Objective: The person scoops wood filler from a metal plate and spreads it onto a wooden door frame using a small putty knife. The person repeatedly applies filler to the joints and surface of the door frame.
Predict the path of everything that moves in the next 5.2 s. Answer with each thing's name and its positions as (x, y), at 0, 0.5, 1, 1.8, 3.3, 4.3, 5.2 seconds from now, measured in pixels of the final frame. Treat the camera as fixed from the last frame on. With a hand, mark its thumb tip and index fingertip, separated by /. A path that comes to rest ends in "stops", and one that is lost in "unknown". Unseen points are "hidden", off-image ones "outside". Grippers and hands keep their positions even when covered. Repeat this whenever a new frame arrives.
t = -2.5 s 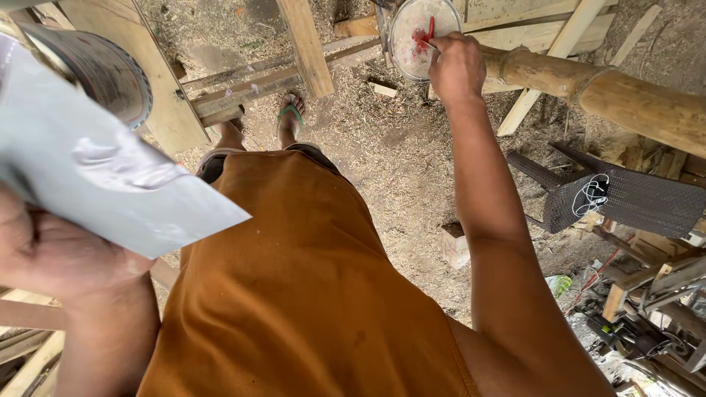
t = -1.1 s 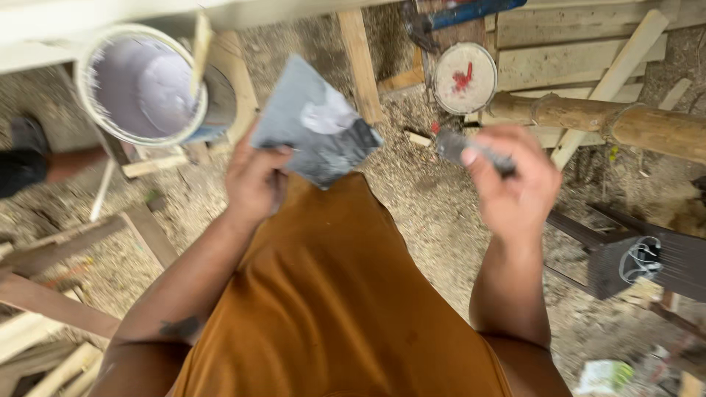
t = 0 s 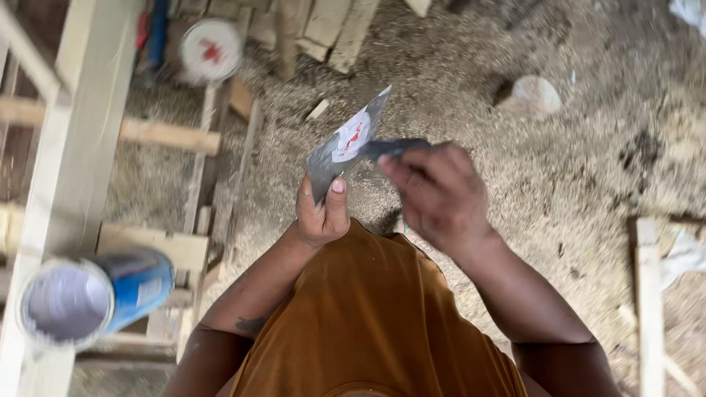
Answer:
metal plate with filler: (345, 144) (609, 142) outside outside outside outside outside
small flat metal putty knife: (393, 149) outside outside outside outside outside outside
left hand: (342, 183)/(340, 151) (587, 169)/(601, 149) outside outside outside outside outside
right hand: (396, 171)/(387, 156) (698, 184)/outside outside outside outside outside outside

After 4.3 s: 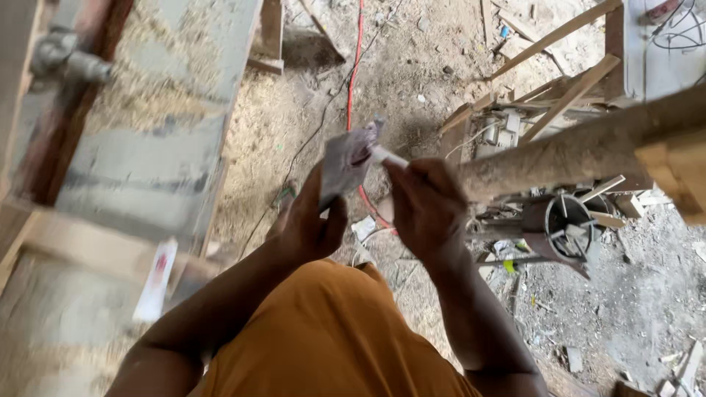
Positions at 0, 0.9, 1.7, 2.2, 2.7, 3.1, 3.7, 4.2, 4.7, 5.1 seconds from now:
metal plate with filler: (350, 161) outside outside outside outside outside outside outside outside outside
small flat metal putty knife: (390, 159) outside outside outside outside outside outside outside outside outside
left hand: (337, 199)/(335, 158) outside outside outside outside outside outside outside outside outside
right hand: (388, 178)/(387, 169) outside outside outside outside outside outside outside outside outside

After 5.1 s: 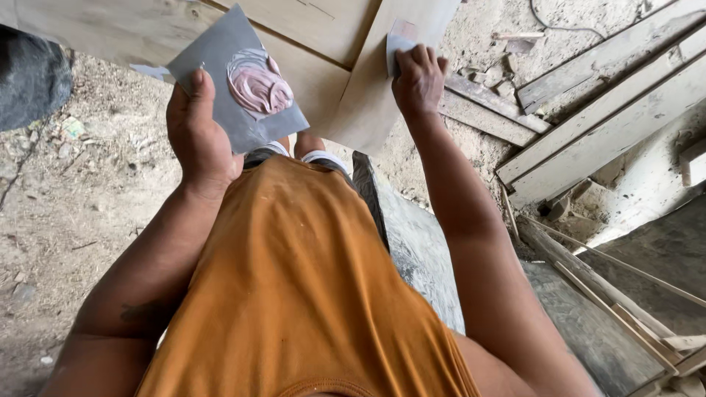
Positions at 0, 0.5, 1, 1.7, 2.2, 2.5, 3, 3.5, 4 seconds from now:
metal plate with filler: (239, 83) (217, 66) (325, 163) (347, 176) (305, 198) (333, 196) (334, 185) (225, 136) (226, 129)
small flat metal putty knife: (399, 53) (409, 14) (400, 77) (432, 44) (367, 85) (396, 106) (393, 177) (361, 91) (343, 107)
left hand: (195, 72)/(216, 65) (170, 69)/(188, 49) (290, 188)/(292, 180) (322, 196)/(329, 185) (280, 222)/(274, 200) (311, 217)/(310, 197) (302, 197)/(307, 183) (194, 147)/(214, 132) (189, 130)/(206, 148)
right hand: (400, 55)/(396, 57) (422, 24)/(413, 28) (404, 71)/(408, 75) (424, 21)/(416, 20) (373, 88)/(371, 82) (412, 112)/(397, 114) (402, 179)/(387, 187) (374, 91)/(358, 88) (353, 126)/(341, 101)

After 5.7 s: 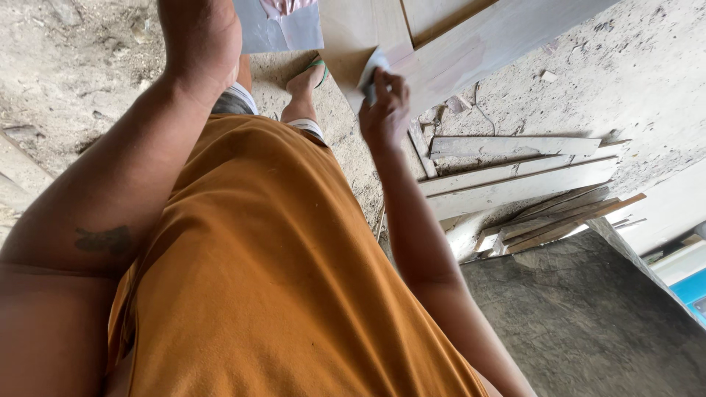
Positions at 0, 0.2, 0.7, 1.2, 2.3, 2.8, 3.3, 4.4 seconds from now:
metal plate with filler: hidden (280, 9) (268, 5) (270, 6) hidden hidden (338, 82) (318, 99)
small flat metal putty knife: (374, 74) (348, 95) (407, 62) (396, 81) (411, 94) (403, 79) (384, 122) (376, 129)
right hand: (370, 91)/(378, 68) (353, 116)/(355, 95) (408, 79)/(404, 72) (393, 86)/(389, 75) (411, 104)/(397, 94) (403, 88)/(389, 78) (387, 130)/(371, 122) (379, 138)/(366, 129)

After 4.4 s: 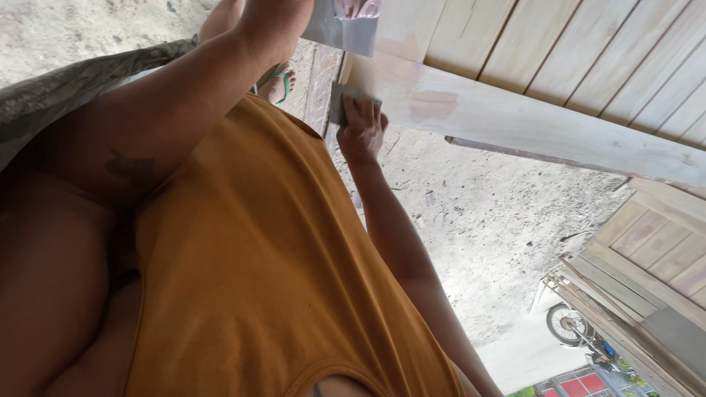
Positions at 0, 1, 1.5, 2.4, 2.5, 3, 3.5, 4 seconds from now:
metal plate with filler: (344, 18) outside outside (478, 67) (506, 101) (483, 124) (473, 141) (512, 77)
small flat metal putty knife: (353, 105) (392, 89) (423, 132) (473, 143) (461, 150) (414, 181) (421, 174) (496, 137)
left hand: outside outside outside (484, 41)/(486, 26) (509, 84)/(517, 58) (487, 107)/(479, 106) (483, 109)/(484, 114) (514, 62)/(499, 67)
right hand: (348, 116)/(346, 97) (390, 103)/(388, 84) (426, 135)/(416, 129) (442, 152)/(465, 141) (440, 159)/(467, 148) (429, 192)/(441, 178) (460, 158)/(453, 146) (490, 134)/(490, 131)

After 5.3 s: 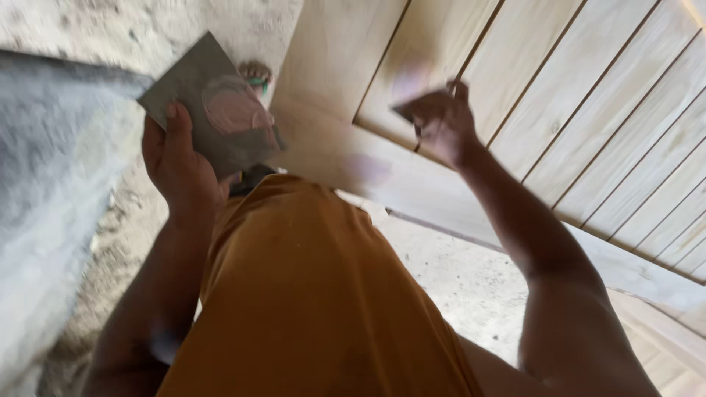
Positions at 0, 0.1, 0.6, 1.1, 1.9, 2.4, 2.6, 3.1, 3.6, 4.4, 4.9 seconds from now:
metal plate with filler: (214, 108) (215, 125) (216, 167) (262, 129) (364, 122) (353, 122) (329, 125) (294, 157) (277, 160) (264, 3) outside
small flat metal putty knife: (419, 107) (411, 90) (457, 15) (386, 107) (502, 121) (444, 156) (567, 369) outside outside (421, 90) outside
left hand: (166, 101)/(173, 76) (171, 130)/(184, 107) (172, 178)/(178, 151) (223, 129)/(232, 107) (328, 111)/(343, 85) (303, 107)/(320, 71) (281, 111)/(298, 82) (239, 152)/(259, 115) (228, 161)/(246, 126) outside outside
right hand: (415, 113)/(402, 111) (413, 108)/(402, 100) (462, 32)/(450, 19) (402, 105)/(390, 91) (532, 107)/(518, 73) (471, 99)/(417, 105) (619, 332)/(562, 311) outside outside (417, 102)/(417, 85) outside

